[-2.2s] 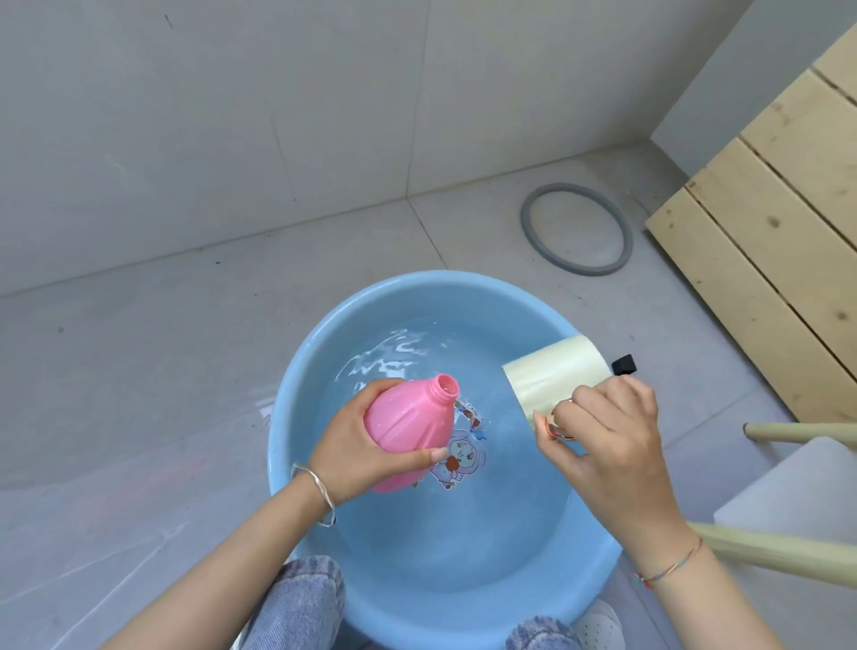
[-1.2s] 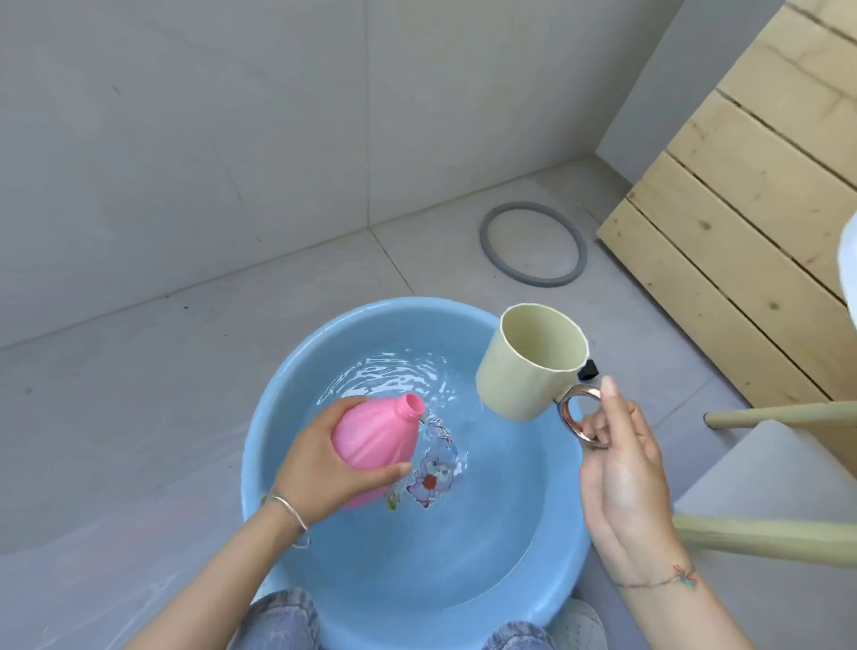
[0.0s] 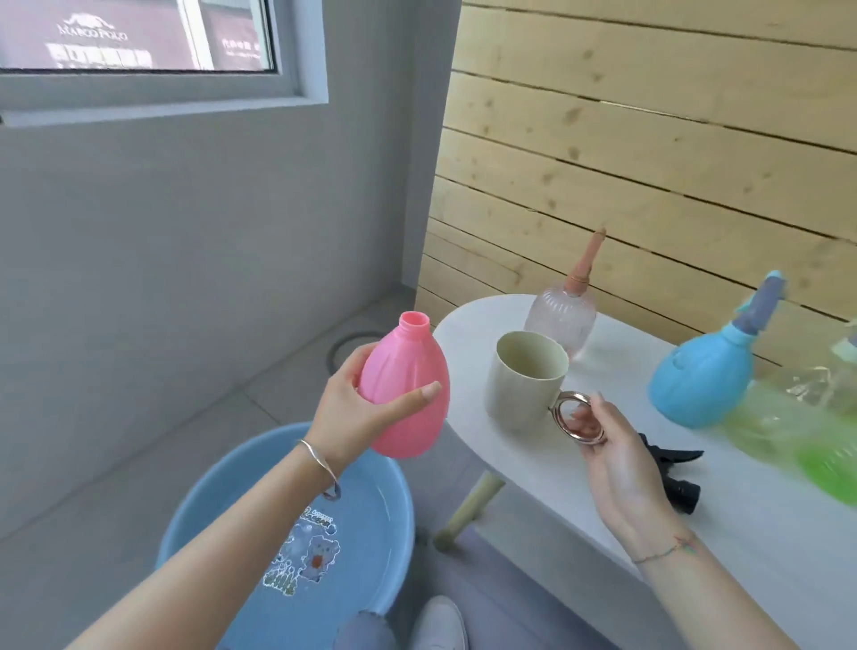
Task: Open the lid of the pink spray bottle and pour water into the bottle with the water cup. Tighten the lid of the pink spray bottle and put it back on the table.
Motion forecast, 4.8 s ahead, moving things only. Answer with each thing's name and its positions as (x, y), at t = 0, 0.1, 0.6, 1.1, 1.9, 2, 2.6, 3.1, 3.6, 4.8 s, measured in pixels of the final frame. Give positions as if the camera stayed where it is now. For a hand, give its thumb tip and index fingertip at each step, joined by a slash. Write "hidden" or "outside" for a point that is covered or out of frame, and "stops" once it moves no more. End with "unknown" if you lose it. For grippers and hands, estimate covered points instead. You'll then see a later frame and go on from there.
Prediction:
pink spray bottle: (404, 389) (427, 391) (533, 415) (651, 470) (753, 527) (749, 526) (744, 525) (738, 520) (744, 524) (746, 526)
cream cup with ring handle: (525, 381) (530, 387) (541, 397) stops
black spray head: (669, 472) (669, 472) (669, 472) (652, 467) outside outside (778, 421) (771, 422) (780, 426) (747, 444)
left hand: (433, 391)/(403, 348) (457, 395)/(425, 348) (580, 426)/(527, 363) (716, 493)/(638, 408) (817, 557)/(732, 470) (812, 554)/(730, 470) (804, 568)/(727, 466) (787, 566)/(726, 463) (808, 576)/(725, 465) (821, 583)/(720, 465)
right hand: (593, 394)/(577, 407) (594, 400)/(579, 414) (609, 408)/(598, 417) (684, 509)/(670, 482) outside outside (810, 485)/(802, 446) (773, 482)/(793, 459) (835, 483)/outside (844, 518)/(856, 431)

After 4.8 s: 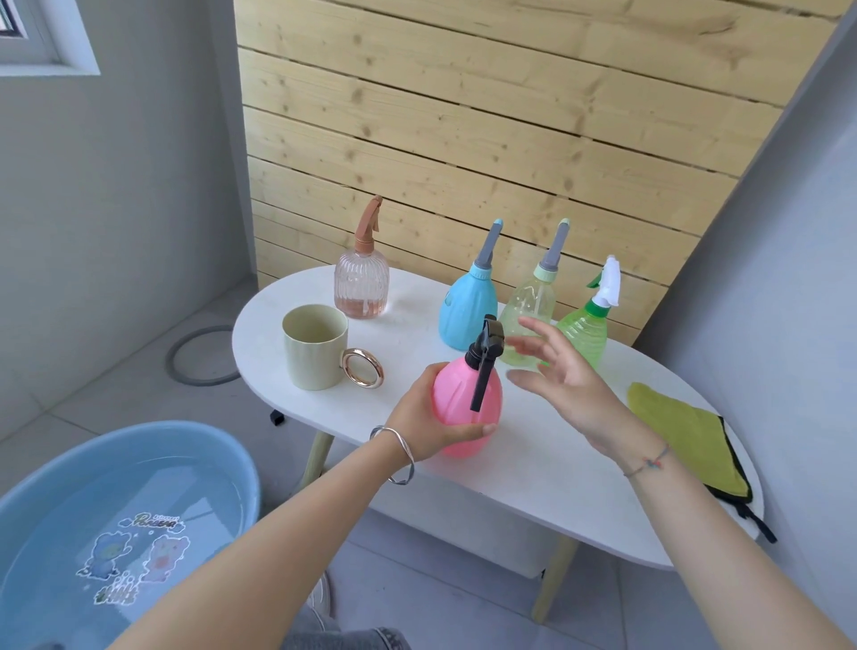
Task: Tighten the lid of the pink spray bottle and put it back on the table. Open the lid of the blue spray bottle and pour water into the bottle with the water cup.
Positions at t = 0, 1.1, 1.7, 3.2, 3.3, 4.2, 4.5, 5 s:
pink spray bottle: (466, 405) (461, 405) (460, 408) (407, 297) (407, 299) (413, 290) stops
black spray head: (486, 351) (472, 339) (470, 330) (423, 238) (424, 239) (427, 229) stops
gray and blue spray head: (487, 245) (487, 245) (487, 245) (487, 245) (487, 245) (487, 245) (488, 245) (523, 219)
left hand: (495, 427)/(459, 368) (475, 428)/(459, 371) (439, 370)/(422, 351) (378, 272)/(363, 245) (376, 274)/(362, 245) (356, 251)/(332, 257) (401, 247)/(380, 246) (499, 334)/(467, 281)
right hand: (498, 377)/(510, 319) (464, 361)/(470, 340) (471, 378)/(463, 348) (398, 288)/(411, 257) (398, 295)/(411, 261) (459, 274)/(476, 255) (462, 267)/(474, 261) (488, 239)/(491, 235)

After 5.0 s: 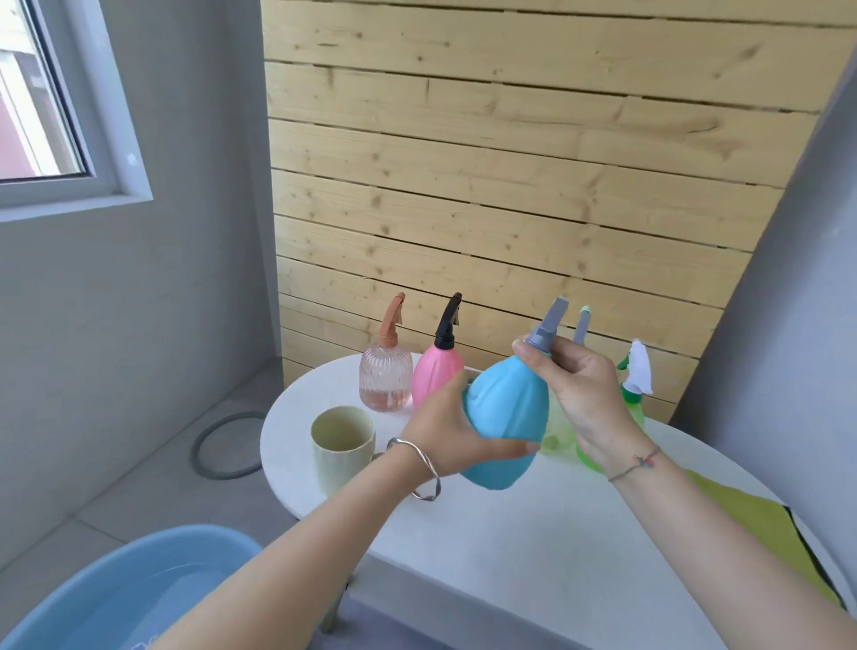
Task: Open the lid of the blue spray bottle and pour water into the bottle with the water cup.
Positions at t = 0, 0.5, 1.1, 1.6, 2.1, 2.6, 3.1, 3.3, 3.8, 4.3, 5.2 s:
cream cup with ring handle: (344, 446) (344, 446) (344, 446) (344, 446) (344, 446) (344, 446) (344, 446) (344, 446) (312, 453) (125, 540) (186, 630)
blue spray bottle: (506, 420) (504, 442) (514, 439) (496, 455) (481, 485) (432, 510) (394, 530) (371, 539) (235, 557) (38, 633) outside
gray and blue spray head: (548, 327) (564, 328) (546, 313) (520, 331) (589, 268) (510, 457) (485, 497) (478, 495) (476, 496) hidden hidden
left hand: (534, 443)/(495, 383) (526, 429)/(510, 398) (511, 385)/(529, 402) (520, 426)/(504, 405) (507, 452)/(506, 444) (453, 478)/(451, 460) (416, 506)/(411, 466) (391, 517)/(388, 472) (246, 534)/(253, 510) (44, 611)/(57, 594) outside
right hand: (515, 346)/(517, 341) (552, 352)/(525, 343) (540, 336)/(518, 337) (511, 353)/(499, 353) (582, 292)/(573, 285) (503, 483)/(519, 465) (480, 500)/(493, 500) (457, 477)/(466, 466) (362, 454)/(352, 462) (174, 504)/(169, 524) (192, 606)/(214, 606)

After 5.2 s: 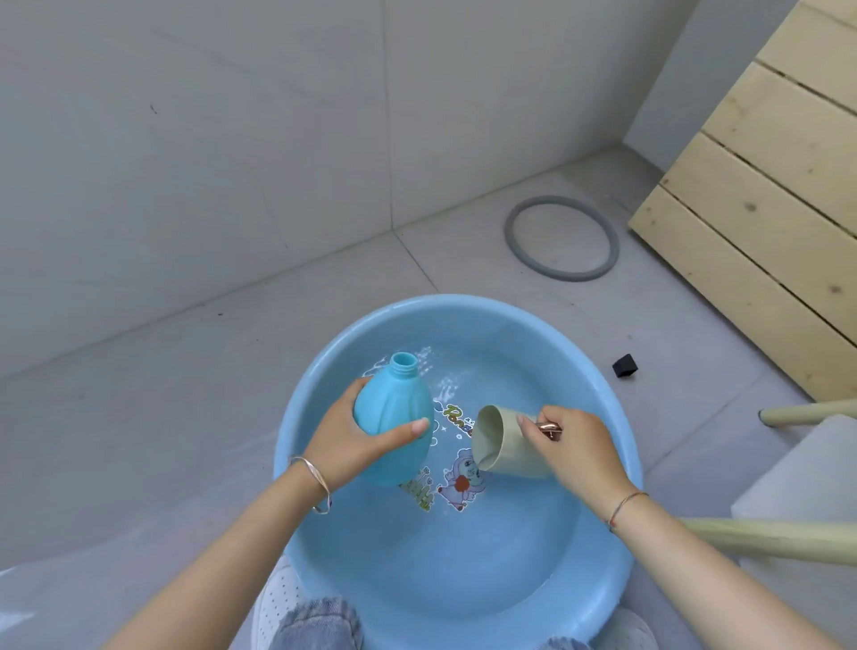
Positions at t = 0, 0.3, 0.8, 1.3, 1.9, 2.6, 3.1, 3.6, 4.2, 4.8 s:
cream cup with ring handle: (512, 442) (504, 443) (502, 433) (511, 402) (505, 407) (508, 403) (506, 398) (505, 392) (500, 390) (496, 385)
blue spray bottle: (394, 422) (386, 431) (394, 436) (418, 437) (417, 436) (422, 442) (423, 441) (427, 441) stops
left hand: (423, 428)/(398, 385) (416, 437)/(392, 398) (426, 449)/(400, 397) (447, 479)/(421, 402) (448, 476)/(421, 402) (453, 483)/(425, 408) (454, 481)/(426, 410) stops
right hand: (520, 416)/(554, 441) (509, 419)/(542, 444) (551, 410)/(582, 444) (579, 386)/(615, 424) (563, 385)/(605, 415) (560, 379)/(607, 407) (567, 377)/(610, 406) (558, 373)/(605, 403) (546, 374)/(590, 401) (534, 374)/(580, 401)

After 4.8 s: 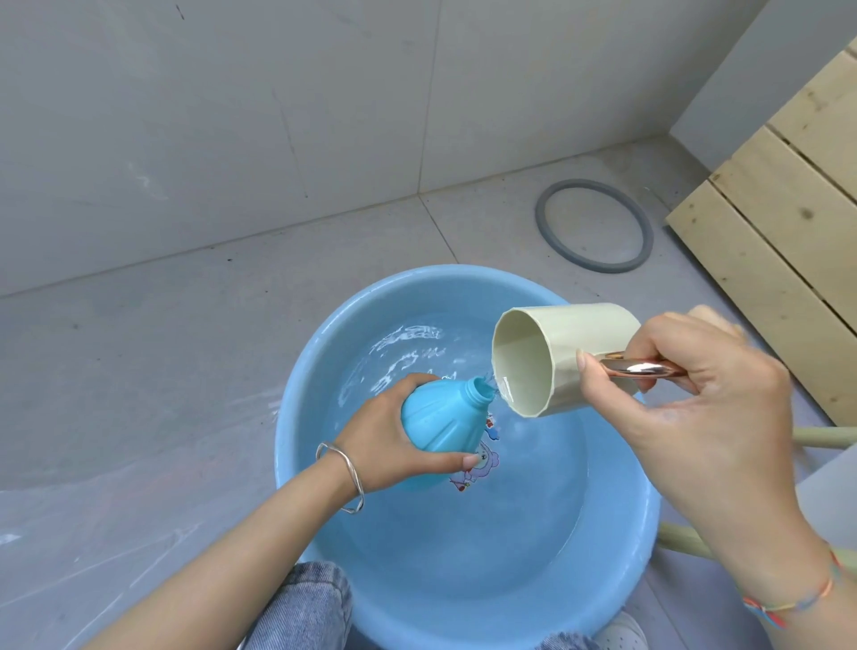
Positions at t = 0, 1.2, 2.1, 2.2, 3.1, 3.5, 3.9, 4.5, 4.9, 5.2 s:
cream cup with ring handle: (564, 359) (548, 340) (520, 439) (519, 439) (529, 406) (541, 387) (538, 393) (543, 391) (547, 389) (551, 387)
blue spray bottle: (446, 418) (440, 417) (413, 414) (413, 414) (419, 417) (427, 420) (430, 424) stops
left hand: (476, 462)/(449, 386) (475, 458)/(446, 387) (453, 440)/(421, 379) (450, 437)/(420, 379) (456, 447)/(426, 386) (464, 457)/(431, 390) (467, 466)/(434, 392) stops
right hand: (585, 356)/(636, 391) (563, 351)/(599, 394) (520, 414)/(564, 441) (517, 415)/(561, 443) (588, 395)/(623, 433) (615, 380)/(649, 426) (597, 381)/(632, 431) (596, 382)/(636, 428) (592, 379)/(640, 427) (598, 382)/(641, 420)

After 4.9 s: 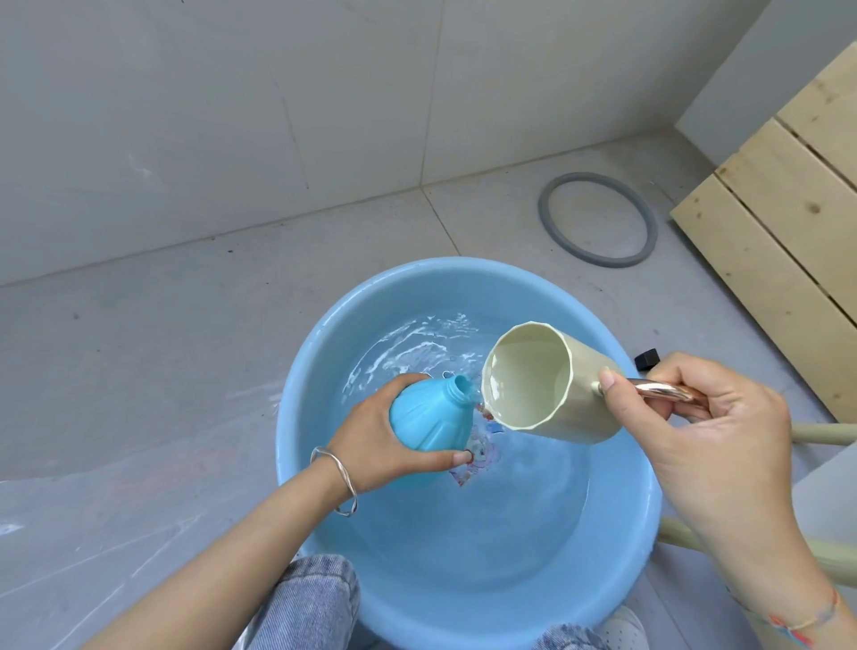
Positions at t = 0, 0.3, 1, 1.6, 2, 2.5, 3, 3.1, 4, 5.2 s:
cream cup with ring handle: (552, 382) (555, 380) (561, 376) (557, 370) (549, 370) (537, 367) (557, 377) (553, 404) (538, 438) (551, 388)
left hand: (468, 461)/(438, 384) (465, 461)/(438, 386) (469, 470)/(442, 394) (468, 473)/(443, 398) (470, 473)/(445, 398) (469, 477)/(445, 403) (466, 470)/(440, 399) (462, 467)/(436, 399) (461, 465)/(432, 399) (470, 473)/(442, 395)
right hand: (597, 372)/(645, 421) (604, 375)/(647, 414) (600, 373)/(640, 414) (580, 374)/(629, 413) (563, 375)/(607, 413) (548, 378)/(584, 417) (589, 365)/(627, 402) (579, 387)/(621, 419) (558, 419)/(595, 446) (598, 385)/(642, 424)

